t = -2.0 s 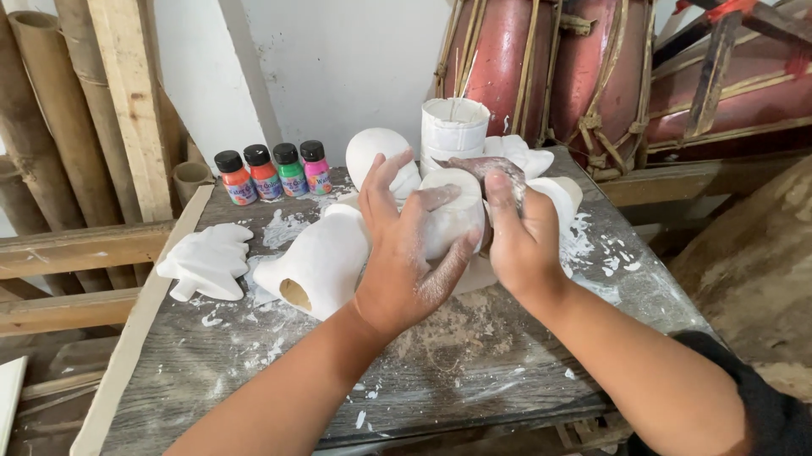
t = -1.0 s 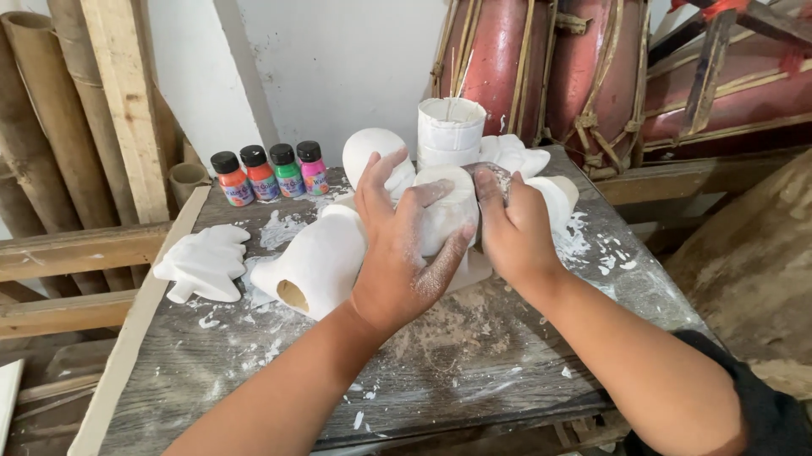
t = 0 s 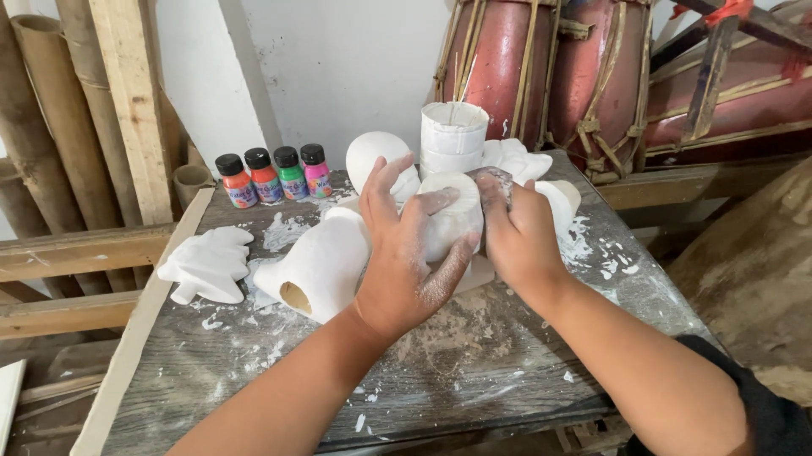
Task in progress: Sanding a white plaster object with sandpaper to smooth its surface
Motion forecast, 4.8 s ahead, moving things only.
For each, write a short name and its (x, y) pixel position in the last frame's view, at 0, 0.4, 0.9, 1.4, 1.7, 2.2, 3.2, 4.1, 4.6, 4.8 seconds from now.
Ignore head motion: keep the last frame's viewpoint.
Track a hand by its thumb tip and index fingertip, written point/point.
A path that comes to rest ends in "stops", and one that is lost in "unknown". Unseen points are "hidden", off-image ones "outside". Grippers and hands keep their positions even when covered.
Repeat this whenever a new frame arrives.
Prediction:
right hand: (484, 176)/(473, 211) (502, 182)/(511, 233) (483, 176)/(468, 204) (494, 185)/(487, 226) (494, 181)/(507, 230) (483, 178)/(470, 201) (482, 181)/(466, 182) (485, 179)/(479, 213) (486, 179)/(463, 192) (487, 181)/(482, 218)

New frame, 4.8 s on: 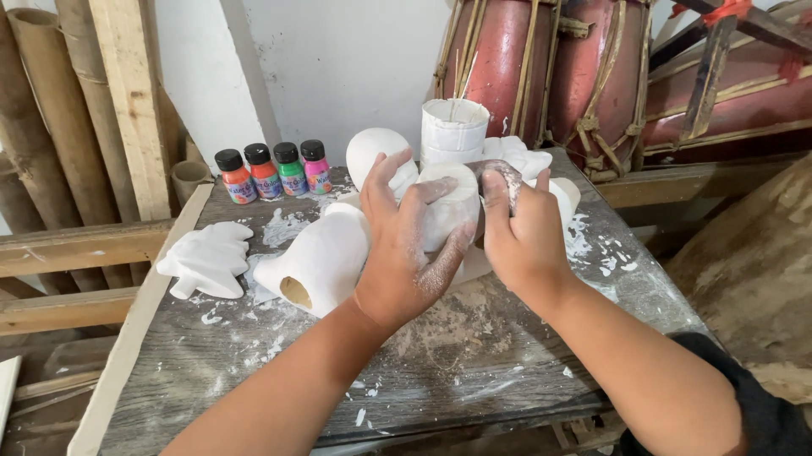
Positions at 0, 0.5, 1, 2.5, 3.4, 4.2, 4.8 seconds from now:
right hand: (490, 176)/(484, 214) (490, 179)/(462, 171) (485, 178)/(482, 216) (481, 181)/(487, 215) (492, 184)/(475, 188) (478, 183)/(493, 223) (484, 177)/(489, 216)

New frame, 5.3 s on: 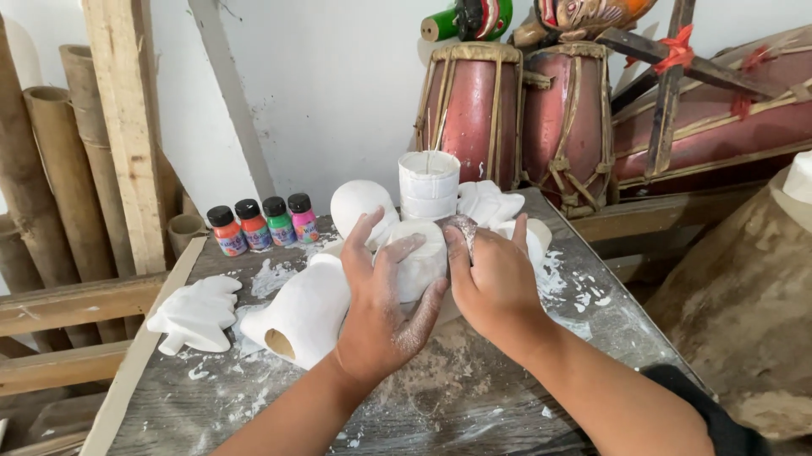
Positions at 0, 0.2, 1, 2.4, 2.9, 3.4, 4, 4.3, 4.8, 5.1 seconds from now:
right hand: (450, 232)/(449, 254) (449, 233)/(457, 268) (449, 235)/(444, 243) (448, 232)/(470, 276) (459, 233)/(440, 230) (448, 229)/(457, 259) (451, 232)/(457, 263) (452, 231)/(453, 257) (453, 229)/(443, 245) (456, 231)/(440, 252)

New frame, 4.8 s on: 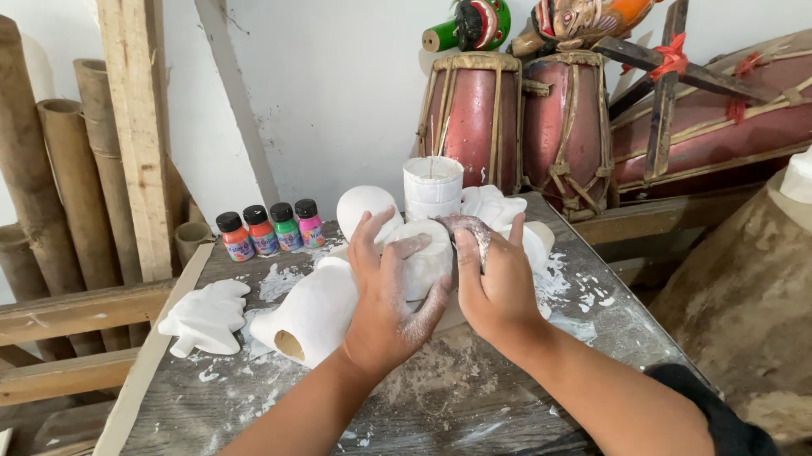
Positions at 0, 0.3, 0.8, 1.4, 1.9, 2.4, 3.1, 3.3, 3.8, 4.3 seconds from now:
white plaster piece with flat round end: (425, 263) (427, 266) (426, 266) (431, 280) stops
left hand: (446, 280)/(425, 242) (448, 283)/(426, 243) (454, 284)/(421, 238) (468, 307)/(419, 229) (464, 297)/(409, 216) (464, 293)/(435, 235) stops
right hand: (460, 229)/(450, 246) (463, 231)/(447, 252) (460, 230)/(466, 267) (467, 235)/(474, 276) (479, 220)/(492, 274) (468, 238)/(460, 267) (469, 235)/(440, 220) (467, 237)/(440, 226) (466, 233)/(446, 227) (473, 241)/(446, 229)

